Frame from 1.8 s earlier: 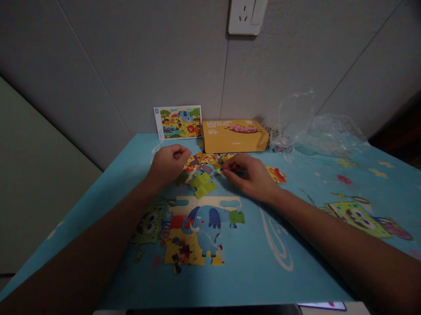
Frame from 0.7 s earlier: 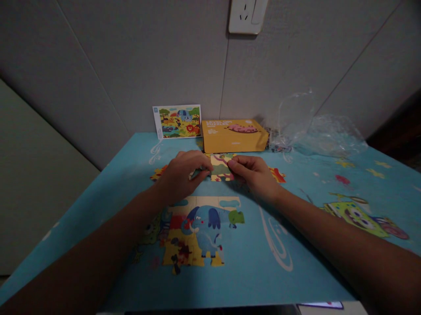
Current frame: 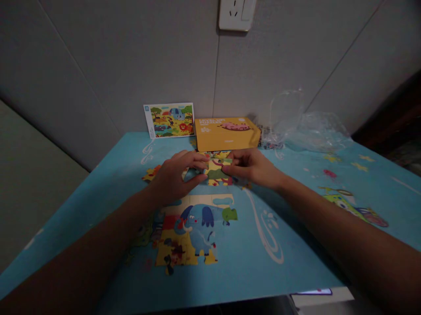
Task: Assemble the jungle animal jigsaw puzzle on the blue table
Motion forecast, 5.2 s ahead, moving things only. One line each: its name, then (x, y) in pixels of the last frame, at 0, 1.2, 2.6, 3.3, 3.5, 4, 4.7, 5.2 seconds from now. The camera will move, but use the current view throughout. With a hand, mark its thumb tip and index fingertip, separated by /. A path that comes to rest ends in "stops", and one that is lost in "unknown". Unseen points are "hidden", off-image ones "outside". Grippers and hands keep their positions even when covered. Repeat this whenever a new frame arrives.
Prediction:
red-branched tree puzzle piece: (218, 171) (247, 207) (247, 210) (223, 172) (223, 163) (239, 159) (229, 160) (228, 160)
left hand: (205, 175)/(206, 168) (212, 209)/(231, 211) (213, 212)/(230, 213) (211, 178)/(209, 181) (208, 178)/(210, 179) (168, 152)/(175, 149) (183, 165)/(172, 158) (178, 173)/(161, 165)
right hand: (221, 172)/(230, 174) (243, 199)/(261, 207) (245, 224)/(246, 198) (223, 167)/(224, 162) (227, 158)/(233, 153) (240, 156)/(235, 152) (239, 158)/(234, 156) (239, 159)/(233, 157)

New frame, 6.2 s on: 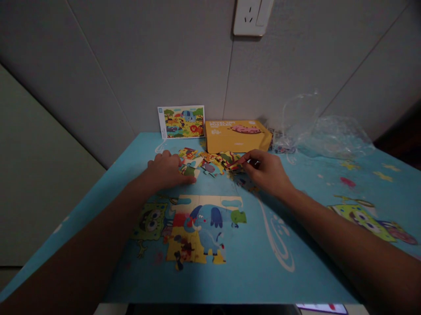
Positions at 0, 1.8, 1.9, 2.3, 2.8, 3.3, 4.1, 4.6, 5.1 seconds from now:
green and cream treetop puzzle piece: (189, 172) (225, 172) (223, 164) (220, 167) (220, 172) (189, 147) (217, 170) (188, 160) (196, 158)
left hand: (196, 178)/(179, 167) (219, 172)/(216, 164) (217, 167)/(210, 161) (215, 166)/(209, 173) (214, 170)/(215, 163) (185, 146)/(185, 141) (210, 163)/(210, 160) (182, 151)/(182, 149) (202, 161)/(203, 161)
right hand: (245, 165)/(239, 165) (225, 174)/(221, 172) unknown

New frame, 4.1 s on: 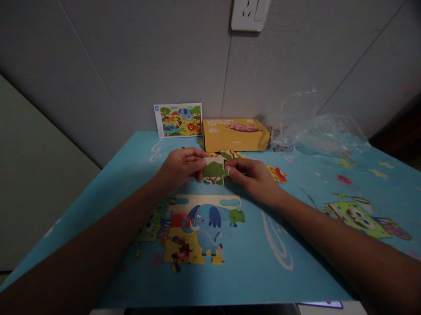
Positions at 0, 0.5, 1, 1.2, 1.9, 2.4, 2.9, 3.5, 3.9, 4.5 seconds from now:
green and cream treetop puzzle piece: (214, 170) (185, 159) (192, 157) (192, 157) (192, 157) (192, 157) (192, 157) hidden hidden hidden
orange and yellow spiky-pattern puzzle piece: (278, 174) (275, 175) (273, 175) (272, 174) (225, 172) (223, 169) (228, 163) (227, 161) (198, 156) (191, 158)
yellow puzzle piece with leaves: hidden hidden hidden hidden (274, 170) (274, 170) (270, 171) (266, 171) (264, 172) hidden
left hand: (207, 162)/(208, 159) (178, 150)/(178, 148) (199, 161)/(200, 160) (216, 186)/(219, 184) (221, 178)/(224, 166) (212, 162)/(197, 176) (218, 180)/(224, 174) (218, 174)/(214, 165) (199, 161)/(196, 164) (208, 176)/(209, 171)
right hand: (225, 169)/(224, 176) (249, 154)/(246, 154) (267, 171)/(282, 169) (262, 178)/(274, 176) (224, 170)/(230, 173) (228, 167)/(229, 182) (236, 156)/(230, 162) (242, 155)/(237, 149) (261, 167)/(270, 165) (239, 184)/(251, 180)

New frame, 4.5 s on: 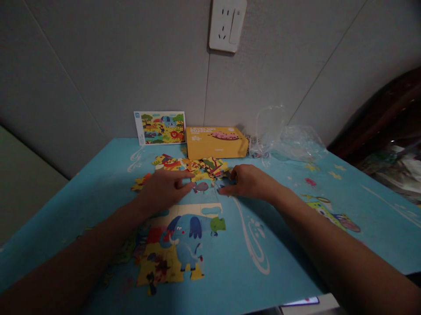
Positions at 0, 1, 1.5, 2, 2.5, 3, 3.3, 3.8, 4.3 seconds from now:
partly assembled elephant puzzle section: (176, 243) (176, 223) (175, 225) stops
baby elephant puzzle piece: (226, 186) (229, 187) (230, 192) (231, 193) (204, 177) (204, 178) (204, 179) (203, 182) (211, 226)
left hand: (190, 185)/(192, 179) (195, 227)/(214, 206) (200, 208)/(205, 188) (200, 200)/(203, 182) (195, 178)/(198, 166) (196, 180)/(196, 169) (200, 193)/(201, 164) (200, 193)/(203, 169) (188, 202)/(205, 197)
right hand: (221, 191)/(233, 186) (226, 195)/(240, 194) (229, 203)/(233, 190) (231, 204)/(232, 183) (205, 177)/(215, 187) (211, 173)/(219, 187) (210, 174)/(216, 188) (207, 177)/(212, 184) (205, 214)/(213, 214)

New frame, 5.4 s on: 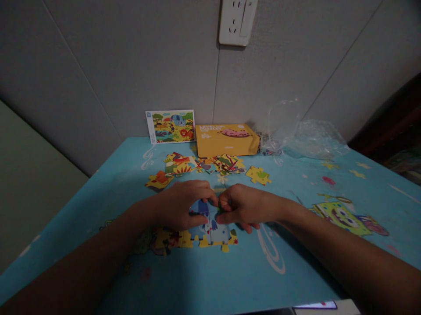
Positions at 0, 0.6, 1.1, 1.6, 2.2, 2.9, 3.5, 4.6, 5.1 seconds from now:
red-branched tree puzzle piece: (228, 164) (228, 164) (228, 164) (228, 164) (226, 163) (227, 162) (213, 169) (215, 176) (215, 179)
left hand: (205, 220)/(215, 209) (206, 222)/(210, 217) (208, 228)/(209, 217) (203, 189)/(204, 189) (192, 178)/(192, 166) (192, 179)/(192, 166) (208, 181)/(215, 169) (204, 177)/(202, 185) (204, 178)/(201, 192)
right hand: (219, 222)/(233, 219) (220, 218)/(226, 214) (222, 245)/(229, 242) (219, 188)/(219, 190) (227, 167)/(231, 161) (232, 167)/(234, 158) (214, 185)/(219, 167) (222, 168)/(225, 176) (222, 167)/(230, 183)

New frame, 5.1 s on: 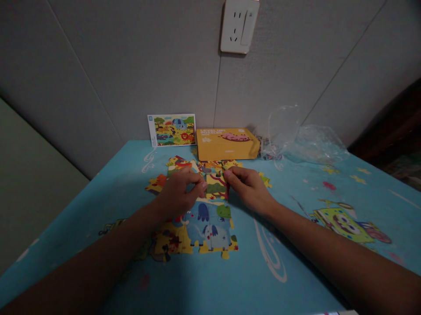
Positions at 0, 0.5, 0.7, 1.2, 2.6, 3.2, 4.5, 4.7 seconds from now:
red-branched tree puzzle piece: (216, 185) (235, 201) (237, 203) (215, 188) hidden hidden hidden hidden
yellow puzzle piece with leaves: (265, 181) hidden hidden hidden (214, 171) (180, 164) hidden hidden
left hand: (204, 183)/(202, 197) (211, 200)/(213, 204) (214, 217)/(219, 214) (209, 187)/(214, 173) (205, 181)/(212, 171) (192, 175)/(190, 163) (190, 168)/(189, 161) (199, 172)/(201, 160)
right hand: (222, 172)/(230, 188) (232, 188)/(246, 195) (235, 192)/(248, 198) (225, 175)/(234, 184) (221, 183)/(225, 171) (234, 171)/(239, 166) (236, 176)/(235, 167) (230, 174)/(232, 162)

